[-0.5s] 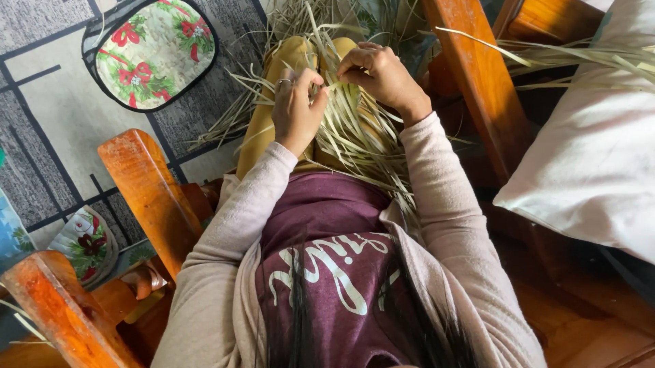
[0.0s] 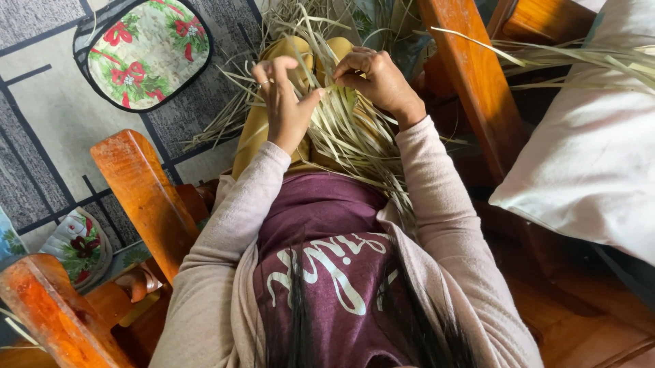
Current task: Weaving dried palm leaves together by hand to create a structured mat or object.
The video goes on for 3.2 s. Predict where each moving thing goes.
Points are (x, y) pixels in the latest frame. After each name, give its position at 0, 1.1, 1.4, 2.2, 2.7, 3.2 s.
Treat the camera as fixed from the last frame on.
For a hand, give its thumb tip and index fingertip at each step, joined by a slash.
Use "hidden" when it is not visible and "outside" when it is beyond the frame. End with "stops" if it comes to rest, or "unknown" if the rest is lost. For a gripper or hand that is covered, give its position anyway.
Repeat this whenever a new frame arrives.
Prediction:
left hand: (322, 93)/(299, 76) (328, 89)/(322, 88) (321, 89)/(316, 89) (322, 87)/(318, 91) (336, 93)/(331, 92) (340, 93)/(334, 93)
right hand: (338, 80)/(335, 80) (326, 74)/(330, 74) (333, 104)/(330, 93) (341, 90)/(355, 99) (330, 76)/(337, 87) (331, 70)/(346, 75)

